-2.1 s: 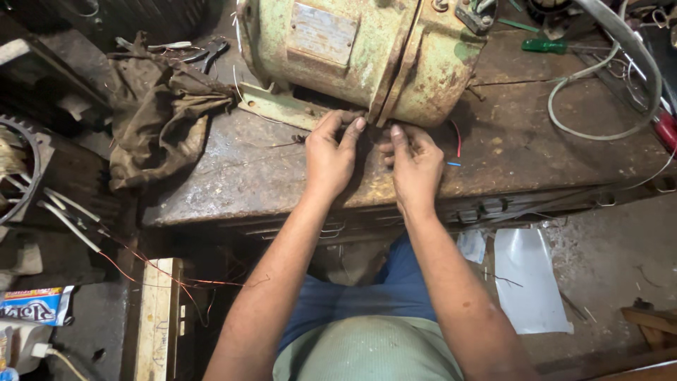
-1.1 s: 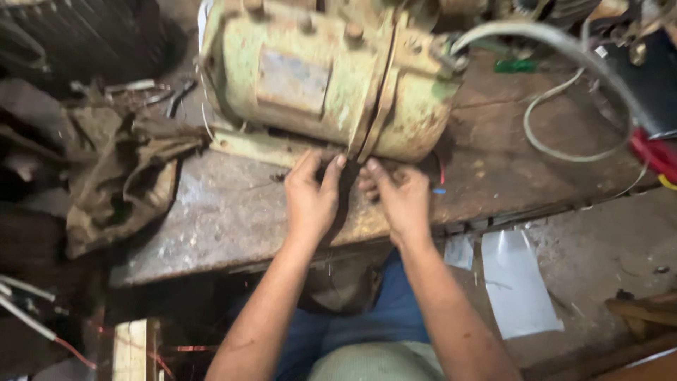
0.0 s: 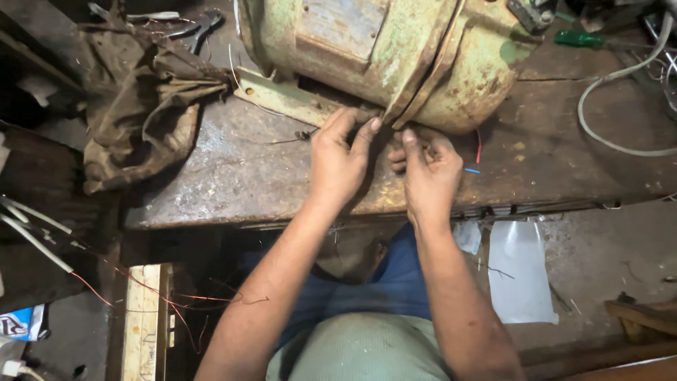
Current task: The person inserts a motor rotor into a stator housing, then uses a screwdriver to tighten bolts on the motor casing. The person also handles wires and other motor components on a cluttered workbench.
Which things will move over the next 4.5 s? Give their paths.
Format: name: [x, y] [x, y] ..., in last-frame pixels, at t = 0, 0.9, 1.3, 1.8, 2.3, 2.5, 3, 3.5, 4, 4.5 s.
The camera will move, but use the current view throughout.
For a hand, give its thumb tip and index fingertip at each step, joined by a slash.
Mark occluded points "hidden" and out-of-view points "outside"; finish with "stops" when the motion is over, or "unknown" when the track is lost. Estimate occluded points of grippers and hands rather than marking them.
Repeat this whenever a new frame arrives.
right hand: [407, 132]/[405, 133] [408, 127]/[394, 140] [403, 132]/[395, 139] [372, 172]/[374, 157] [374, 169]/[375, 157] [393, 158]/[397, 146] [410, 131]/[412, 131] [412, 130]/[410, 135] [411, 131]/[414, 125] [410, 130]/[412, 128]

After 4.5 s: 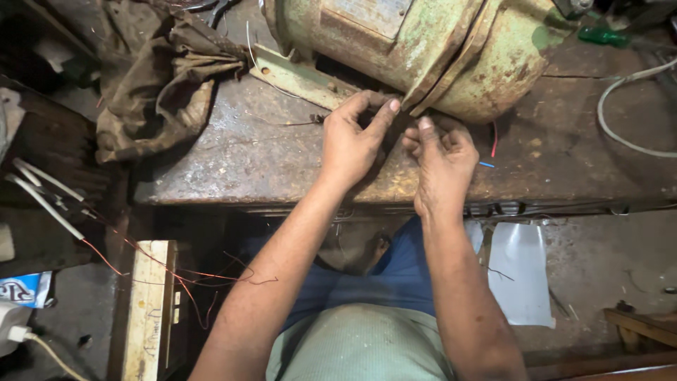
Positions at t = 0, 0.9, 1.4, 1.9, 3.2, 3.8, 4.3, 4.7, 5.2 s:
right hand: [425, 120]/[428, 119] [422, 121]/[424, 116] [432, 123]/[445, 109] [433, 122]/[451, 114] [426, 120]/[428, 118] [425, 119]/[427, 116] [427, 118]/[425, 117] [427, 121]/[427, 120] [428, 113]/[427, 112]

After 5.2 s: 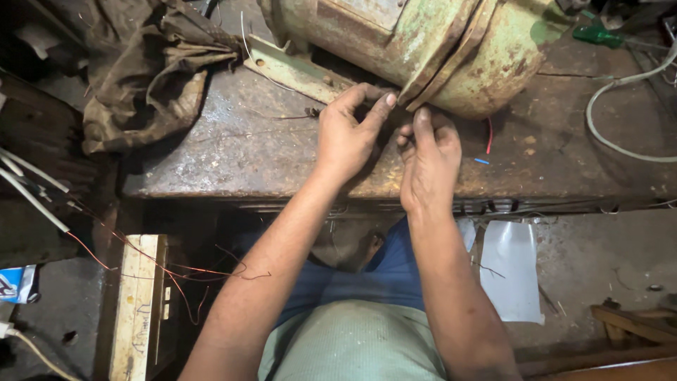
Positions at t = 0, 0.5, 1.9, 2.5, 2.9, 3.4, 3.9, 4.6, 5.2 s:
right hand: [424, 109]/[423, 108] [425, 114]/[425, 112] [426, 113]/[428, 116] [424, 110]/[423, 117] [423, 111]/[421, 116] [423, 110]/[422, 115] [423, 108]/[420, 114] [423, 110]/[423, 113] [520, 85]/[526, 65]

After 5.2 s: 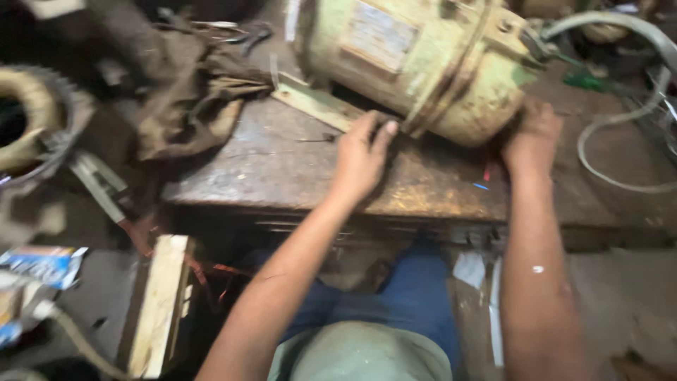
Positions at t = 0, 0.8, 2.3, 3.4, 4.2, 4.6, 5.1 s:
rusty bolt: hidden [407, 236] [424, 60] [435, 66] [441, 61] stops
small metal nut: hidden hidden [443, 230] [477, 101] [470, 76] stops
left hand: [396, 123]/[388, 120] [401, 247]/[405, 223] [422, 64]/[420, 48] [429, 75]/[426, 64] [435, 73]/[432, 57] [438, 70]/[431, 56] [436, 73]/[433, 62]
right hand: [518, 123]/[522, 106] [428, 225]/[417, 239] [441, 235]/[450, 225] [476, 105]/[492, 94] [473, 93]/[483, 78] [488, 96]/[487, 75] [477, 86]/[495, 70]

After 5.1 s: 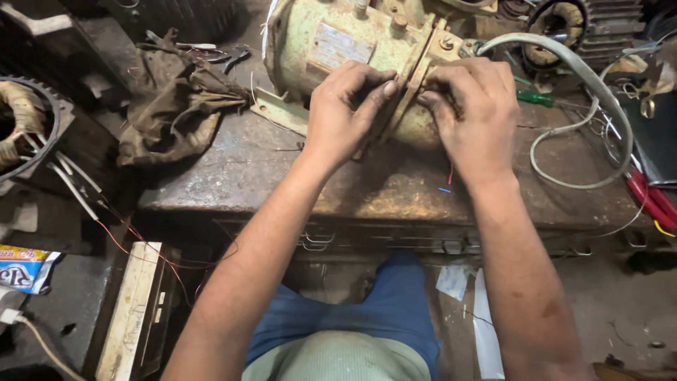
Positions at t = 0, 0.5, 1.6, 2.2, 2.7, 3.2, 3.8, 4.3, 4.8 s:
left hand: [391, 87]/[388, 77] [392, 86]/[386, 77] [395, 85]/[390, 74] [396, 86]/[392, 73] [395, 86]/[390, 74] [395, 85]/[390, 75] [404, 94]/[393, 75] stops

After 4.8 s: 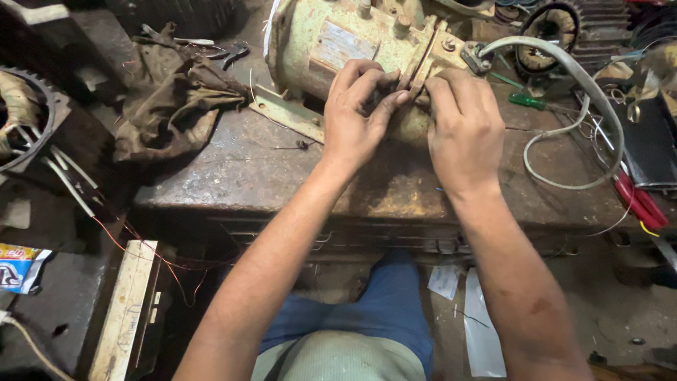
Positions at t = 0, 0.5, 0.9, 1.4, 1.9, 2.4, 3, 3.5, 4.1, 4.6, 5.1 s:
pale green electric motor: [372, 59] [372, 59] [372, 59] [362, 69] [365, 81] [359, 88] [361, 97] stops
rusty bolt: [401, 83] hidden hidden hidden hidden [325, 121] stops
rusty bolt with nut: hidden hidden [487, 106] [469, 115] [482, 128] [459, 102] [450, 124] [402, 260] [409, 262] [429, 252] [421, 259]
left hand: [403, 96]/[392, 78] [401, 96]/[390, 77] [463, 119]/[444, 48] [441, 105]/[462, 40] [394, 176]/[361, 77] [394, 174]/[322, 96] [359, 182]/[307, 92] [376, 269]/[367, 245] [393, 257]/[382, 262] [392, 254]/[382, 246] [389, 249]/[374, 248]
right hand: [441, 102]/[433, 83] [438, 98]/[431, 75] [466, 149]/[471, 144] [464, 123]/[466, 103] [459, 136]/[458, 124] [447, 118]/[442, 106] [436, 140]/[429, 127] [406, 259]/[409, 238] [402, 260]/[396, 259] [405, 254]/[408, 248] [415, 258]/[410, 247]

